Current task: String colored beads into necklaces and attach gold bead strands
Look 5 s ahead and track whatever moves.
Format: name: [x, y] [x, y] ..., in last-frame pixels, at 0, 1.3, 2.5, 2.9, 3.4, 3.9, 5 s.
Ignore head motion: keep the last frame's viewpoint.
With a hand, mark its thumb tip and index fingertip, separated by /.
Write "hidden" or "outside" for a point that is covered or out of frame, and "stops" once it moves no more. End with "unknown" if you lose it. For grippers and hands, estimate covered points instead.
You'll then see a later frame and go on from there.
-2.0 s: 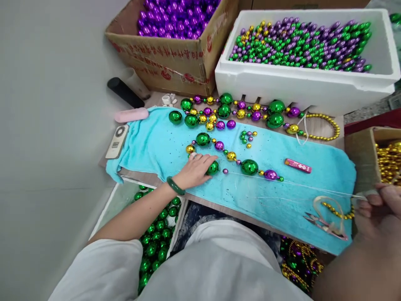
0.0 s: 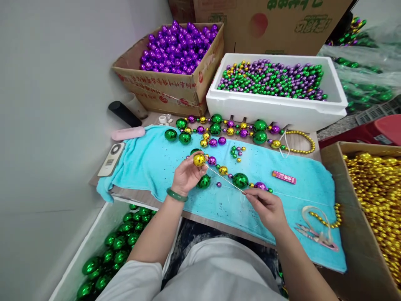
long beading needle with string: [226, 180] [241, 184] [253, 168] [249, 170] [247, 169] [247, 174] [252, 169]
medium gold bead: [199, 160] [229, 172] [262, 181] [259, 181] [258, 182] [261, 186] [263, 183]
small green bead: hidden hidden hidden [227, 150] [225, 150] [229, 158] [253, 174]
medium purple bead: [213, 143] [213, 143] [213, 143] [213, 143] [213, 143] [213, 143] [225, 144]
left hand: [195, 159]/[202, 154] [227, 178]/[231, 164] [235, 148]/[238, 146] [232, 148]/[235, 142] [230, 150]/[233, 143] [235, 160]/[232, 154] [225, 143]/[228, 140]
right hand: [248, 195]/[243, 195] [250, 192]/[247, 194] [268, 188]/[266, 190] [265, 188]/[263, 190] [265, 188]/[262, 191] [266, 191]/[265, 195] [269, 190]/[268, 191]

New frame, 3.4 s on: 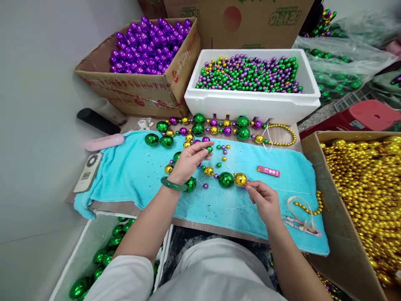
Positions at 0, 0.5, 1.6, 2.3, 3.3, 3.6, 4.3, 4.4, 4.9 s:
long beading needle with string: [229, 168] [230, 173] [235, 167] [225, 172] [233, 175] [233, 165] [366, 167] [375, 167] [299, 161]
medium gold bead: [241, 180] [244, 183] [246, 180] [239, 185] [229, 200] [231, 202] [208, 195] [206, 195] [196, 192]
small green bead: [210, 150] [213, 158] [239, 171] [231, 176] [233, 199] [234, 207] [217, 199] [215, 197] [205, 192]
medium purple bead: [196, 144] [196, 144] [206, 145] [202, 154] [235, 196] [240, 205] [233, 201] [233, 198] [214, 190]
left hand: [209, 151]/[212, 143] [214, 161]/[211, 154] [205, 144]/[208, 140] [197, 149]/[205, 151] [239, 174]/[244, 179] [239, 155]/[242, 160] [241, 211]/[244, 193] [234, 210]/[236, 191] [199, 198]/[197, 189]
right hand: [247, 186]/[246, 189] [249, 188]/[250, 191] [252, 187]/[252, 188] [246, 190]/[245, 193] [240, 198]/[239, 190] [240, 195]/[239, 193] [343, 188]/[339, 187] [354, 185]/[352, 185] [295, 188]/[296, 188]

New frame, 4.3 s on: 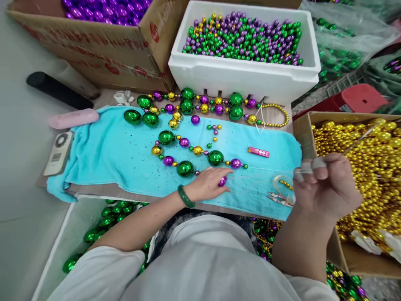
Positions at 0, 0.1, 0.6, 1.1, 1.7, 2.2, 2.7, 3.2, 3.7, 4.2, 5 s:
long beading needle with string: [362, 140] [368, 142] [290, 140] [255, 134] [234, 148] [226, 153] [220, 152] [234, 145] [228, 150] [215, 158] [210, 156]
medium gold bead: [197, 175] [194, 175] [185, 173] stops
small green bead: [207, 179] [205, 178] [194, 172] stops
medium purple bead: [222, 181] [223, 178] [204, 171] stops
small gold bead: [215, 140] [215, 140] [215, 140] [212, 133] [208, 121] [199, 125] [204, 133] [242, 159] [238, 161] [226, 168] [225, 168]
large green bead: [150, 120] [150, 120] [150, 120] [150, 120] [150, 120] [150, 120] [150, 120] [150, 113] [154, 117] [182, 128] [185, 130]
left hand: [230, 190]/[234, 173] [223, 189]/[226, 172] [189, 178]/[187, 170] [216, 144]/[216, 144] [207, 122]/[209, 119] [197, 123]/[199, 120] [204, 135]/[205, 120] [156, 114]/[152, 112] [162, 124]/[154, 112] [175, 125]/[183, 124] [177, 126]/[183, 126]
right hand: [334, 163]/[329, 162] [343, 161]/[341, 161] [284, 167]/[284, 167] [256, 166]/[255, 161] [245, 166]/[242, 164] [239, 168]/[235, 166] [237, 168]/[234, 169] [243, 165]/[243, 166] [240, 166]/[240, 167] [230, 173]/[230, 175] [230, 173]/[230, 176]

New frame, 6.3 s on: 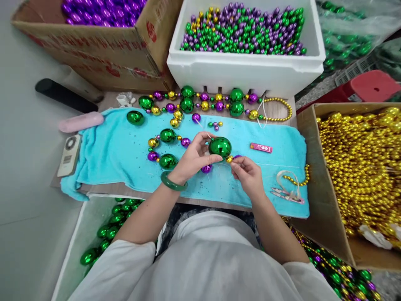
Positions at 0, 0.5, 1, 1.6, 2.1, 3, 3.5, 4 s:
long beading needle with string: [210, 137] [223, 139] [238, 128] [231, 128] [230, 142] [225, 144] [232, 160] [242, 145]
small gold bead: [229, 159] [237, 161] [251, 160] [249, 157] [247, 160] [243, 162] [214, 167] [179, 172]
large green bead: [220, 148] [232, 152] [245, 148] [241, 149] [235, 151] [231, 152] [227, 173] [194, 169]
small lilac bead: [216, 129] [216, 129] [216, 129] [213, 124] [210, 120] [214, 130] [234, 180] hidden
left hand: [221, 157]/[213, 138] [237, 161]/[227, 144] [209, 137]/[210, 135] [219, 133]/[221, 130] [209, 120]/[214, 117] [216, 127]/[215, 128] [240, 144]/[239, 149] [256, 142]/[258, 149]
right hand: [231, 164]/[232, 167] [239, 165]/[239, 167] [251, 162]/[252, 164] [251, 162]/[250, 164] [248, 164]/[248, 167] [245, 165]/[245, 168] [242, 177]/[240, 173] [247, 181]/[246, 178]

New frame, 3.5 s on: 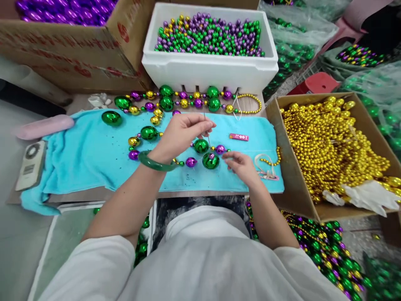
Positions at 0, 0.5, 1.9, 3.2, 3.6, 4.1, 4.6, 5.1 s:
long beading needle with string: [209, 138] [215, 123] [277, 114] [267, 100] [274, 101] [236, 120] [202, 146] [199, 145]
medium purple bead: [191, 162] [191, 162] [168, 163] [158, 164] stops
small gold bead: [195, 154] [168, 160] stops
large green bead: [211, 161] [178, 161] stops
small lilac bead: [212, 156] hidden [192, 161] stops
medium gold bead: [155, 120] [155, 120] [155, 120] [155, 120] [155, 120] [161, 118] [169, 115] [168, 117]
left hand: [214, 122]/[214, 128] [223, 114]/[225, 121] [170, 164]/[169, 165] [199, 162]/[195, 161] [183, 145]/[179, 142] [162, 125]/[162, 118] [164, 110]/[168, 112] [163, 110]/[168, 114]
right hand: [223, 160]/[222, 157] [226, 158]/[225, 158] [260, 140]/[262, 142] [253, 136]/[254, 138] [262, 137]/[263, 134] [237, 145]/[237, 145] [213, 156]/[213, 159] [211, 156]/[211, 160]

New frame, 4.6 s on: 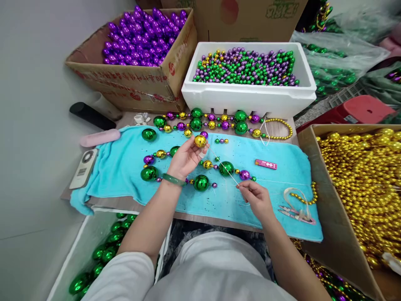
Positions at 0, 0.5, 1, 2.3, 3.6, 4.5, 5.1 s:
long beading needle with string: [228, 173] [225, 172] [228, 170] [242, 162] [231, 164] [244, 159] [232, 165]
medium gold bead: [200, 141] [200, 143] [211, 147] [247, 172] [241, 177] [249, 174] [242, 178]
small green bead: [217, 159] [217, 159] [217, 159] hidden [218, 148] [245, 163] [235, 170]
medium purple bead: [204, 135] [204, 135] [204, 135] [204, 135] [204, 135] [205, 136] [212, 140]
left hand: [196, 136]/[200, 138] [196, 137]/[200, 140] [211, 147]/[210, 140] [221, 150]/[224, 148] [220, 148]/[218, 145] [208, 139]/[208, 136] [212, 139]/[213, 134]
right hand: [239, 187]/[238, 189] [237, 187]/[237, 190] [240, 184]/[239, 187] [252, 180]/[252, 182] [245, 182]/[246, 187] [254, 180]/[254, 183] [248, 185]/[248, 189]

